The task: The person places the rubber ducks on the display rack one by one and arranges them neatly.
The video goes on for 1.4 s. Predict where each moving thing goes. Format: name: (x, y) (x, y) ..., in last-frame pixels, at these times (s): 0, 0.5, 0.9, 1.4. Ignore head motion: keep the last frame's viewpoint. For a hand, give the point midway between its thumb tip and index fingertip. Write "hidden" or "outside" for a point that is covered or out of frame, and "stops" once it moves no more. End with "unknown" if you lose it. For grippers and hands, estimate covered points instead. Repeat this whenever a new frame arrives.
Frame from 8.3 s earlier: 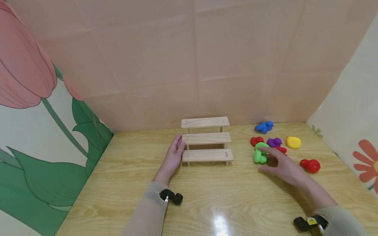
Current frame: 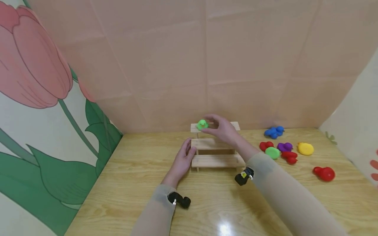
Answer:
right hand: (210, 123) (221, 125) (236, 130) (254, 132)

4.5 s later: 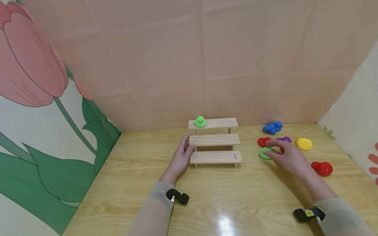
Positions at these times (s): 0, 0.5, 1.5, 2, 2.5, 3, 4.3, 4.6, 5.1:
right hand: (271, 148) (270, 148) (273, 149) (273, 150) (274, 150) (272, 150) (266, 156) (268, 152) (271, 150)

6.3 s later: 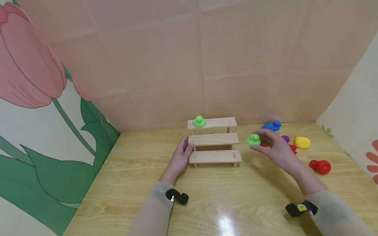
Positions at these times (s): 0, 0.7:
green rubber duck: (254, 140) (237, 130)
right hand: (259, 139) (241, 129)

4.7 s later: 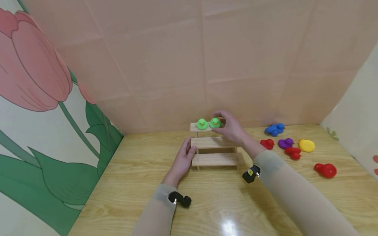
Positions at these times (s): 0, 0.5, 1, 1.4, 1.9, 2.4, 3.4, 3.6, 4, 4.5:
right hand: (220, 122) (227, 123) (238, 124) (247, 127) (260, 129) (270, 131) (270, 137) (271, 138) stops

